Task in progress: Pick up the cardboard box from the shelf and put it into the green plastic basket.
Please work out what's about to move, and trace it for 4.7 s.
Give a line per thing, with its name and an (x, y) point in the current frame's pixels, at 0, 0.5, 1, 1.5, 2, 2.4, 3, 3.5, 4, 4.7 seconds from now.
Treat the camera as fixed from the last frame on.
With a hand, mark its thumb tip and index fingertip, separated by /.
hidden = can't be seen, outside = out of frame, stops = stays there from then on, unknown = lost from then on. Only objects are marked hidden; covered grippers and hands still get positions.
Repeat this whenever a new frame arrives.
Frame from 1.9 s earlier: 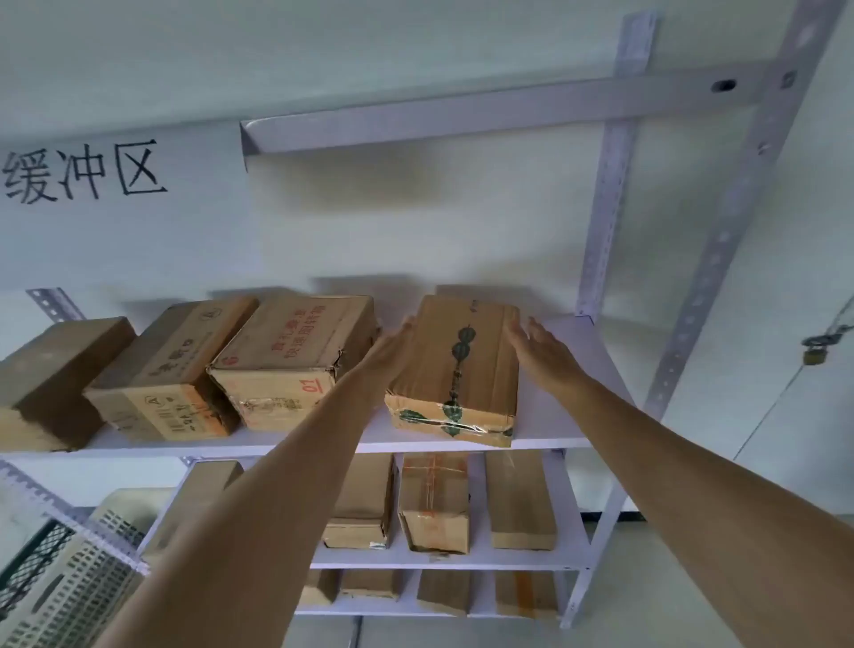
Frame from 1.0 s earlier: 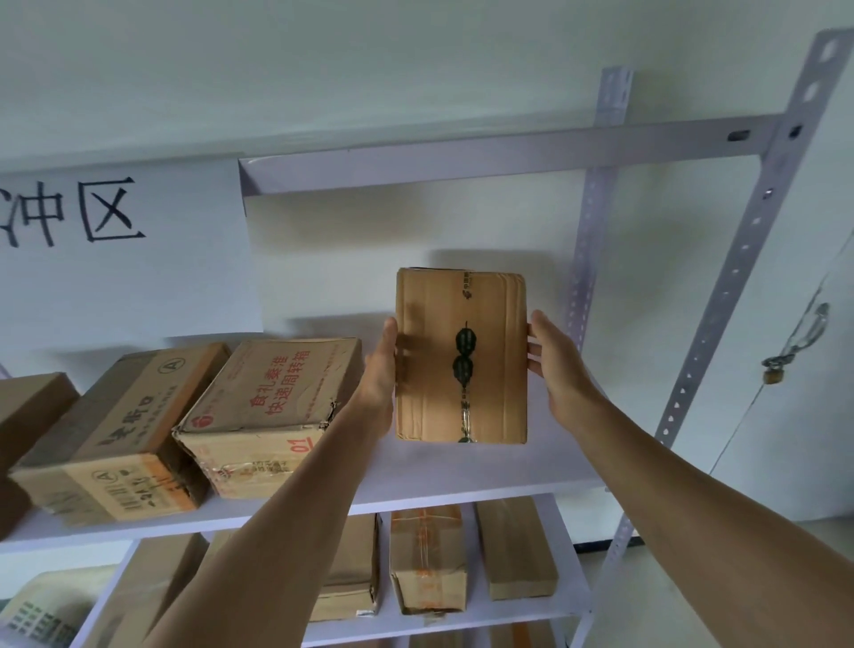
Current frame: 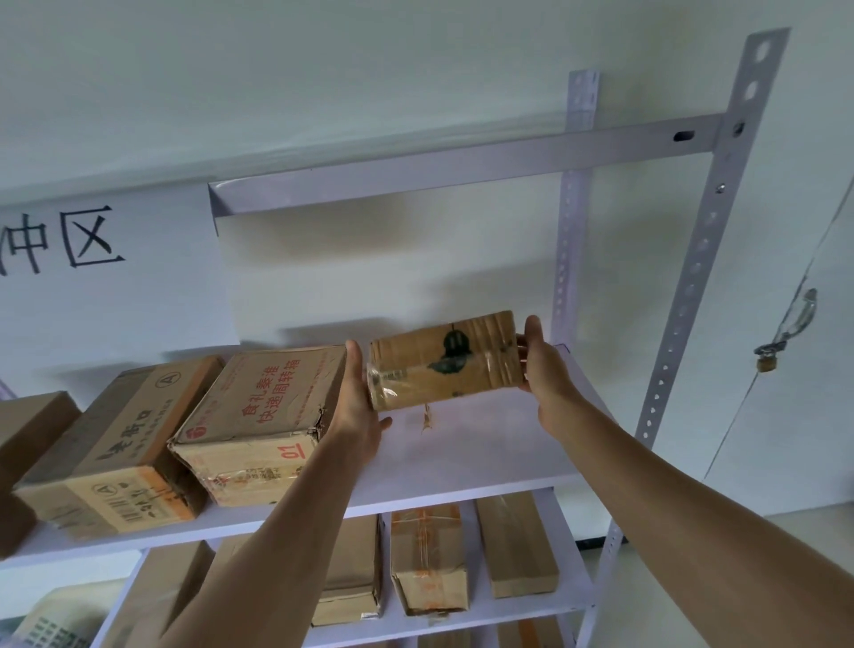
brown cardboard box with green-printed tape: (446, 361) (465, 435) (458, 392) (440, 387) (281, 449) outside outside outside outside outside
left hand: (349, 342)/(406, 353) (378, 396)/(418, 410) (391, 394)/(416, 377) (353, 407)/(376, 376) (72, 559)/(164, 484) outside outside outside outside outside
right hand: (533, 320)/(495, 345) (531, 381)/(501, 404) (532, 375)/(522, 359) (531, 370)/(503, 352) (355, 442)/(353, 398) outside outside outside outside outside

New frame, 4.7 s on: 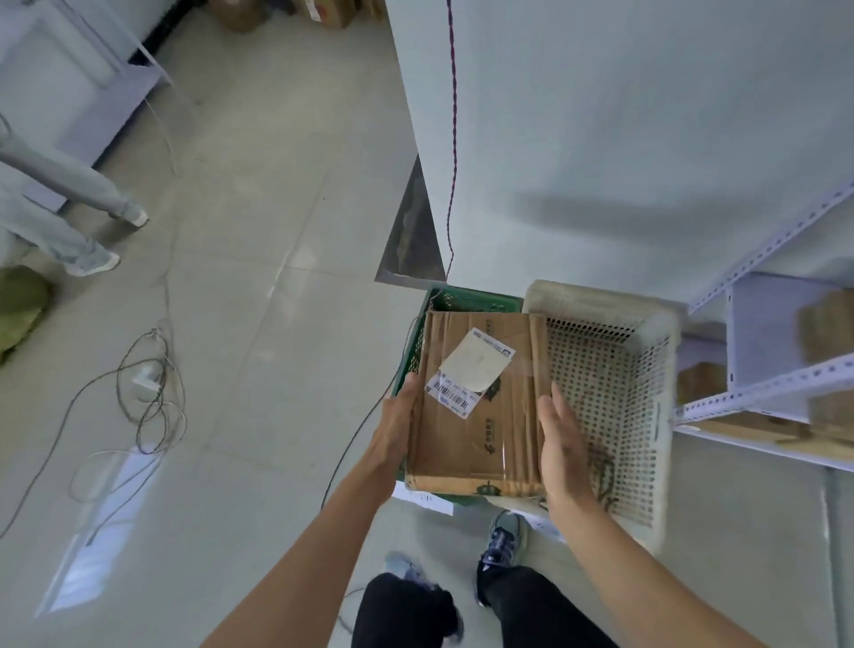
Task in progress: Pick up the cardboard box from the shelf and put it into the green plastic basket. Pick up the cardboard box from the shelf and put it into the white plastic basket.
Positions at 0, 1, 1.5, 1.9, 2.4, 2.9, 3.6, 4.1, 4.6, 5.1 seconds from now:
brown cardboard box with green-printed tape: (478, 402) (468, 340) (461, 344) (460, 341) (459, 345) (459, 345) (459, 345) hidden hidden hidden
left hand: (408, 373)/(449, 393) (437, 314)/(440, 324) (442, 329)/(441, 331) (446, 335)/(437, 333) (461, 301)/(463, 305) (530, 177)/(524, 183) unknown
right hand: (544, 396)/(551, 374) (474, 344)/(489, 335) (466, 347)/(480, 341) (463, 352)/(479, 343) (480, 297)/(486, 297) (594, 184)/(598, 176) unknown

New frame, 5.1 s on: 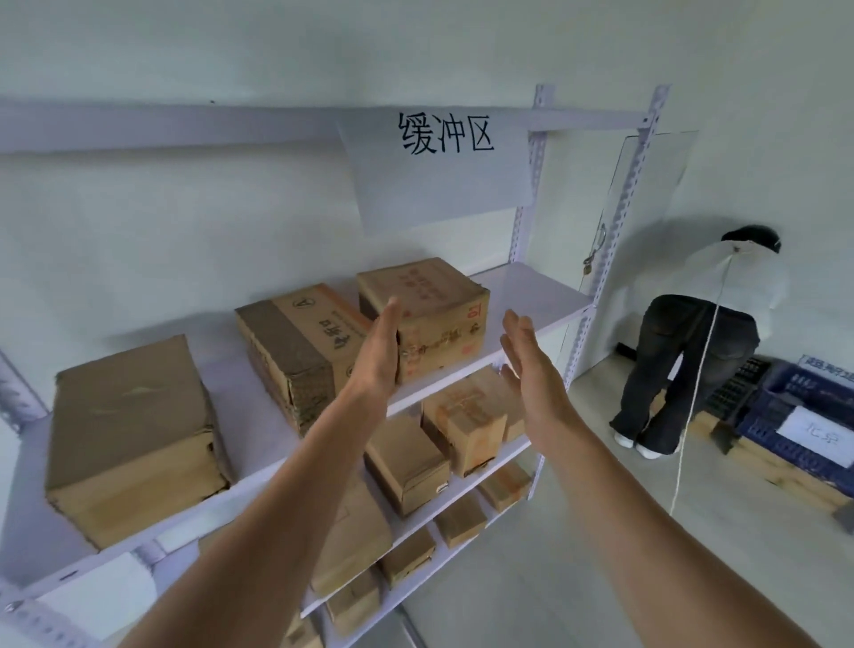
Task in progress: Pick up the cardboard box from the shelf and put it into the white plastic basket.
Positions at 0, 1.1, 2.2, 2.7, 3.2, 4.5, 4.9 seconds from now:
cardboard box with red print: (424, 315) (438, 303) (457, 298) (469, 303) (469, 289) (410, 396) (209, 607)
left hand: (397, 295)/(416, 307) (391, 256)/(395, 289) (413, 285)/(414, 305) (425, 290)/(443, 293) (434, 295)/(437, 291) (330, 502)/(345, 451) outside
right hand: (523, 320)/(505, 310) (475, 241)/(453, 278) (502, 261)/(479, 285) (505, 265)/(489, 283) (514, 269)/(483, 273) (497, 334)/(449, 352) (337, 457)/(269, 522)

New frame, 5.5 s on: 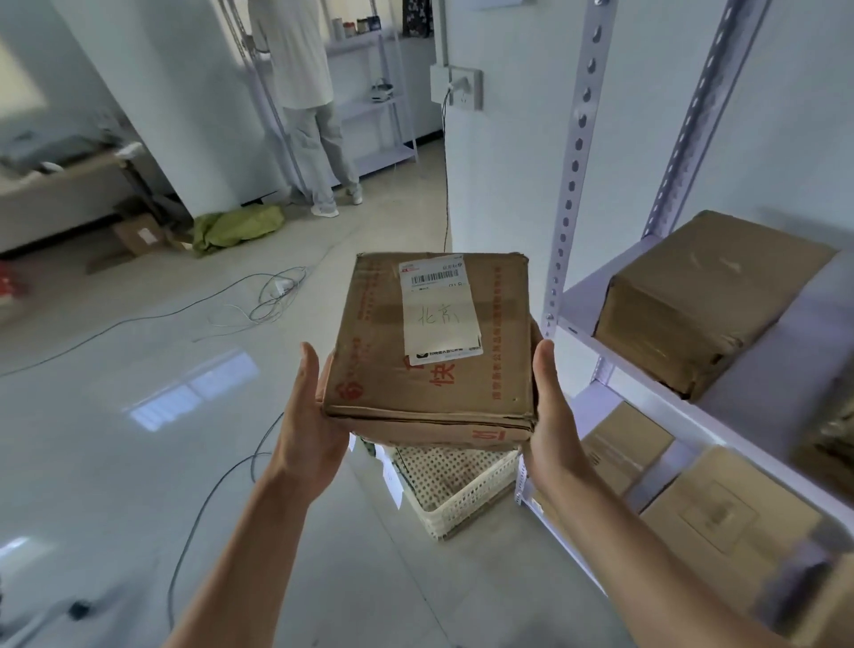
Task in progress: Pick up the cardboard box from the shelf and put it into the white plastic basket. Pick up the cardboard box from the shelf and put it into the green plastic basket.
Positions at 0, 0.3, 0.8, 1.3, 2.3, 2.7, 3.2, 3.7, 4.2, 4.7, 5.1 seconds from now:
cardboard box with red print: (431, 347) (412, 323) (418, 314) (460, 343) (486, 398) stops
left hand: (313, 346)/(377, 348) (329, 315)/(371, 319) (383, 298)/(401, 312) (436, 336)/(443, 337) (469, 408)/(453, 402) (474, 405)/(462, 402) (466, 389)/(463, 399) (480, 307)/(489, 322) (425, 245)/(455, 264) (428, 251)/(477, 272) (639, 280)/(700, 312)
right hand: (539, 341)/(505, 315) (497, 323)/(471, 310) (470, 339)/(452, 334) (487, 365)/(482, 378) (496, 418)/(507, 419) (499, 418)/(509, 417) (509, 398)/(519, 401) (510, 332)/(523, 331) (463, 264)/(487, 256) (480, 264)/(523, 246) (845, 386)/outside

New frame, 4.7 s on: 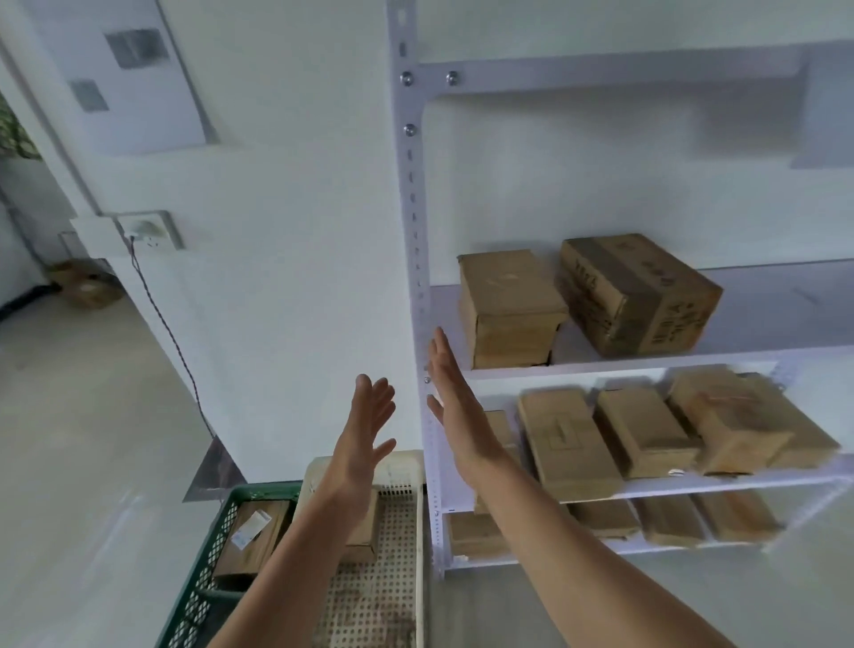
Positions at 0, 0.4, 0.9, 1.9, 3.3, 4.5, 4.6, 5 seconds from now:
cardboard box with orange and dark patterned stripes: (638, 294) (638, 294) (638, 294) (618, 256) (611, 287) (577, 260) (550, 271) (397, 364)
left hand: (366, 378)/(388, 375) (576, 289)/(579, 296) (620, 238)/(596, 260) (576, 207)/(595, 227) (586, 261)/(600, 273) (560, 257)/(559, 254) (520, 276)/(526, 273) (277, 428)/(336, 393)
right hand: (435, 353)/(438, 323) (685, 283)/(664, 263) (803, 231)/(767, 228) (718, 211)/(673, 231) (717, 255)/(682, 252) (709, 246)/(654, 236) (684, 255)/(629, 243) (513, 346)/(476, 326)

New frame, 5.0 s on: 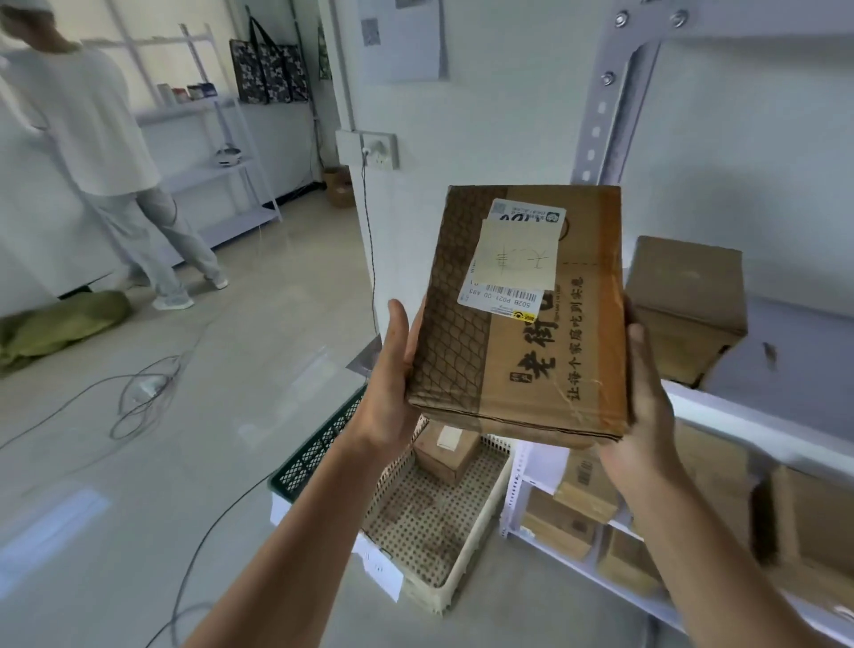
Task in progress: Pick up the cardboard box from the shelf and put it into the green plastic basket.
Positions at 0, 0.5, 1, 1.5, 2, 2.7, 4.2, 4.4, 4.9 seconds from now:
cardboard box with orange and dark patterned stripes: (522, 313) (337, 314) (298, 327) (315, 381) (322, 433) (326, 454) (319, 437) (319, 437) hidden
left hand: (397, 310)/(455, 310) (265, 313)/(318, 319) (249, 317)/(283, 333) (287, 364)/(305, 381) (308, 419)/(317, 425) (317, 441)/(314, 454) (360, 342)/(379, 347) (391, 346)/(415, 352) (518, 347)/(549, 349)
right hand: (634, 330)/(605, 299) (420, 323)/(411, 311) (350, 341)/(347, 333) (342, 416)/(342, 402) (332, 461)/(344, 454) (326, 477)/(344, 469) (399, 354)/(421, 354) (434, 359)/(456, 355) (610, 390)/(641, 385)

